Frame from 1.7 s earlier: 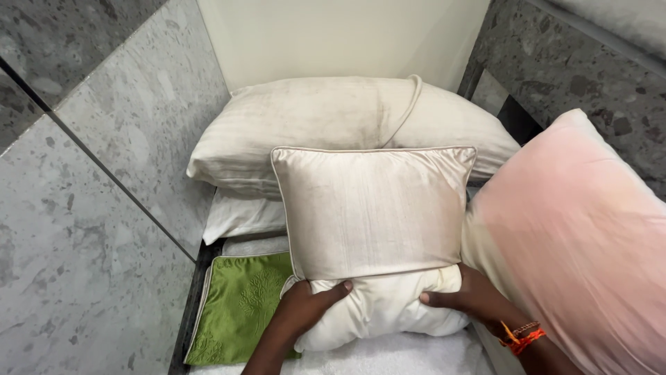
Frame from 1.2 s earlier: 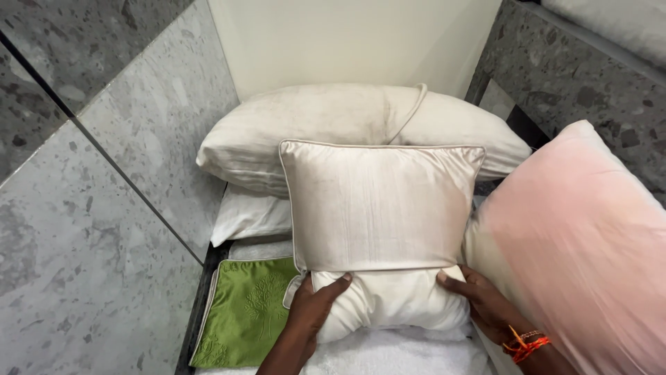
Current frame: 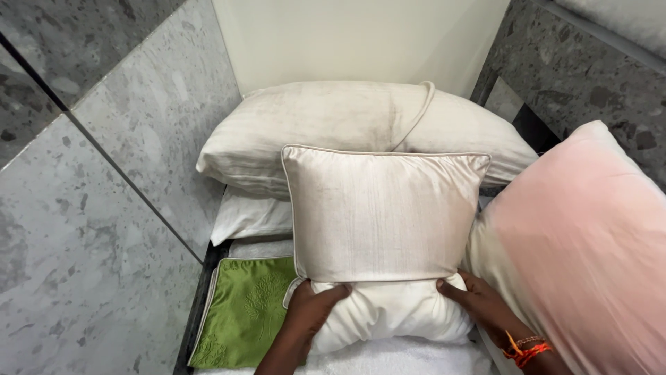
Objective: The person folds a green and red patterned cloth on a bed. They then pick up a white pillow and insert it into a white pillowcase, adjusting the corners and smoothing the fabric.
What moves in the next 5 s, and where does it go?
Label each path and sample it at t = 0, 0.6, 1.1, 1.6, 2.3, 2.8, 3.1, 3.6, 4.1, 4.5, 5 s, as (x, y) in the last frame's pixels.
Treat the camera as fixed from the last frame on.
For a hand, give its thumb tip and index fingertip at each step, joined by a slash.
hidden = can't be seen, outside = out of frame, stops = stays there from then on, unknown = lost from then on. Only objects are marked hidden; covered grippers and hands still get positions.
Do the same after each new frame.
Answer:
cream satin pillowcase: (383, 216) (379, 204) (378, 214) (384, 224) (385, 237) (371, 223) (379, 219) (379, 221) (377, 229) stops
small white pillow insert: (389, 308) (399, 299) (385, 303) (387, 321) (384, 325) (374, 314) (381, 312) (384, 316) stops
left hand: (346, 290)/(339, 282) (354, 301)/(342, 280) (349, 282)/(326, 282) (331, 287)/(316, 285) (326, 333)/(312, 301) (331, 320)/(295, 276) (338, 302)/(310, 280) (333, 288)/(316, 280) (335, 304)/(327, 286) (332, 301)/(327, 288) (345, 291)/(311, 281)
right hand: (437, 280)/(437, 276) (452, 266)/(447, 263) (438, 276)/(448, 274) (449, 309)/(446, 287) (444, 331)/(452, 301) (434, 314)/(445, 273) (437, 311)/(441, 273) (442, 299)/(434, 283) (436, 306)/(431, 291) (437, 305)/(429, 292) (427, 295)/(432, 288)

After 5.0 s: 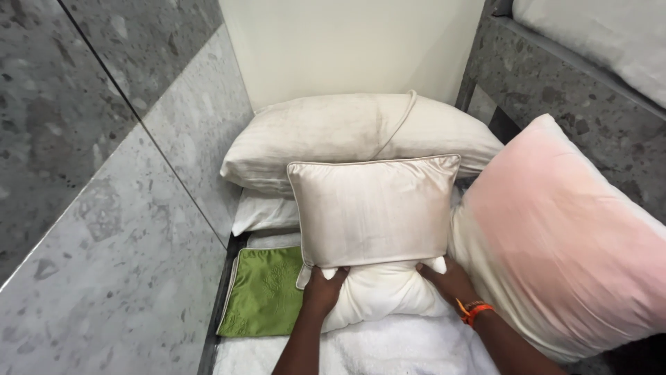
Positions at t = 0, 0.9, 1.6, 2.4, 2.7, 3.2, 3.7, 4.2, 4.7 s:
cream satin pillowcase: (375, 213) (375, 217) (377, 203) (372, 213) (358, 211) stops
small white pillow insert: (381, 291) (386, 296) (397, 283) (387, 291) (364, 297) (365, 297) (384, 297) (367, 297) (366, 296)
left hand: (348, 266)/(319, 263) (345, 275)/(329, 266) (357, 266)/(340, 261) (353, 270)/(323, 274) (414, 290)/(390, 239) (413, 293)/(431, 244) (391, 260)/(405, 231) (420, 289)/(433, 270) (426, 295)/(429, 288)
right hand: (418, 266)/(424, 262) (425, 272)/(426, 261) (443, 263)/(438, 254) (426, 270)/(429, 254) (415, 272)/(420, 249) (423, 272)/(424, 254) (434, 277)/(430, 260) (430, 260)/(434, 246) (432, 253)/(431, 256)

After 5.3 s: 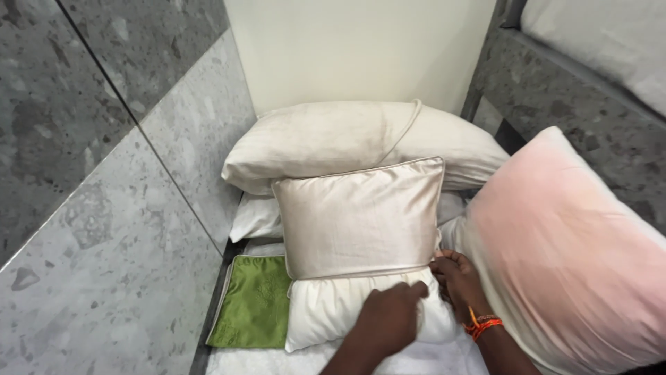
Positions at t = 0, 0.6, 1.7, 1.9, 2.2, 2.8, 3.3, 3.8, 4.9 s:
cream satin pillowcase: (360, 223) (361, 220) (373, 213) (376, 212) (374, 211) (371, 214) (376, 212) stops
small white pillow insert: (362, 306) (365, 306) (404, 295) (407, 294) (404, 294) (385, 299) (382, 297) (381, 295) (379, 291)
left hand: (412, 310)/(422, 298) (328, 289)/(286, 266) (353, 280)/(337, 278) (351, 278)/(335, 275) (345, 270)/(329, 270) (342, 271)/(328, 272) (336, 266)/(328, 265) (366, 284)/(364, 267) (360, 301)/(334, 258)
right hand: (438, 259)/(435, 256) (416, 291)/(427, 269) (351, 318)/(364, 330) (352, 320)/(364, 334) (355, 324)/(367, 339) (430, 276)/(463, 260) (422, 286)/(444, 286) (381, 308)/(390, 273) (394, 292)/(438, 258)

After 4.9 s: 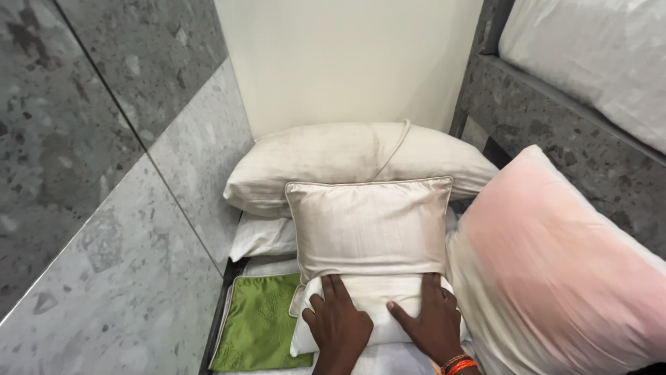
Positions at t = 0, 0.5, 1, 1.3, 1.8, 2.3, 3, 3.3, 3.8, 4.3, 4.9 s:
cream satin pillowcase: (370, 228) (370, 230) (367, 229) (367, 227) (370, 229) (372, 225) (377, 221) (372, 222) (373, 210) (371, 217) (368, 218)
small white pillow insert: (375, 305) (379, 308) (377, 307) (382, 307) (382, 307) (380, 302) (388, 300) (386, 301) (389, 294) (385, 296) (384, 297)
left hand: (357, 317)/(329, 275) (352, 321)/(332, 281) (365, 302)/(330, 286) (356, 292)/(327, 281) (354, 287)/(321, 276) (341, 271)/(338, 270) (347, 261)/(333, 281) (346, 259)/(325, 275) (347, 253)/(326, 261) (346, 261)/(316, 261) (339, 258)/(319, 260)
right hand: (389, 306)/(430, 270) (413, 308)/(436, 270) (396, 315)/(424, 269) (421, 285)/(429, 275) (421, 279)/(430, 270) (425, 269)/(439, 263) (438, 265)/(438, 273) (434, 265)/(444, 279) (440, 263)/(438, 271) (436, 260)/(425, 261) (438, 258)/(432, 256)

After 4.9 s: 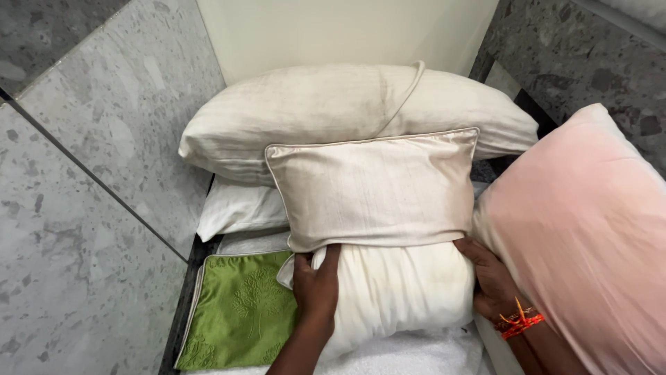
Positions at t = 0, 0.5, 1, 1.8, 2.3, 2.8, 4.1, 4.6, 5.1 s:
cream satin pillowcase: (375, 192) (375, 194) (378, 195) (376, 190) (379, 191) (397, 180) (384, 196) (383, 195) (410, 187)
small white pillow insert: (390, 289) (391, 290) (395, 291) (393, 286) (395, 290) (402, 282) (399, 294) (394, 291) (420, 283)
left hand: (337, 242)/(313, 241) (355, 253)/(310, 251) (356, 248)/(310, 260) (321, 241)/(316, 253) (330, 248)/(316, 242) (350, 249)/(330, 235) (349, 251)/(326, 251) (353, 249)/(327, 238) (385, 247)/(370, 248)
right hand: (457, 243)/(448, 239) (448, 247)/(442, 244) (454, 241)/(449, 242) (452, 241)/(448, 236) (452, 248)/(444, 234) (466, 247)/(456, 225) (452, 242)/(451, 225) (451, 243)/(461, 238) (354, 303)/(378, 287)

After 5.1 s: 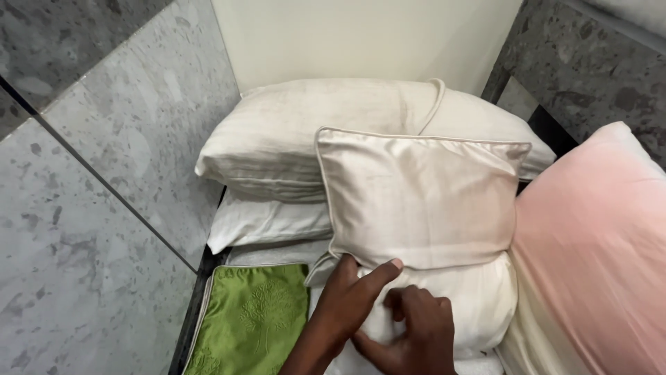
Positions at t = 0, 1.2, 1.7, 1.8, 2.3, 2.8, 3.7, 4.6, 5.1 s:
cream satin pillowcase: (420, 202) (411, 216) (414, 215) (414, 211) (412, 212) (412, 211) (413, 213) (407, 206) (400, 202)
small white pillow insert: (432, 302) (428, 310) (433, 306) (433, 305) (431, 306) (432, 310) (427, 307) (424, 305) (410, 301)
left hand: (396, 265)/(378, 263) (336, 241)/(331, 256) (342, 270)/(335, 265) (340, 260)/(335, 257) (328, 244)/(334, 240) (324, 239)/(329, 238) (347, 246)/(343, 257) (321, 232)/(321, 233) (360, 243)/(313, 222)
right hand: (362, 322)/(387, 305) (383, 316)/(409, 331) (384, 312)/(409, 325) (385, 314)/(410, 327) (384, 323)/(413, 331) (386, 334)/(410, 339) (377, 310)/(397, 324) (372, 327)/(389, 332) (457, 256)/(486, 243)

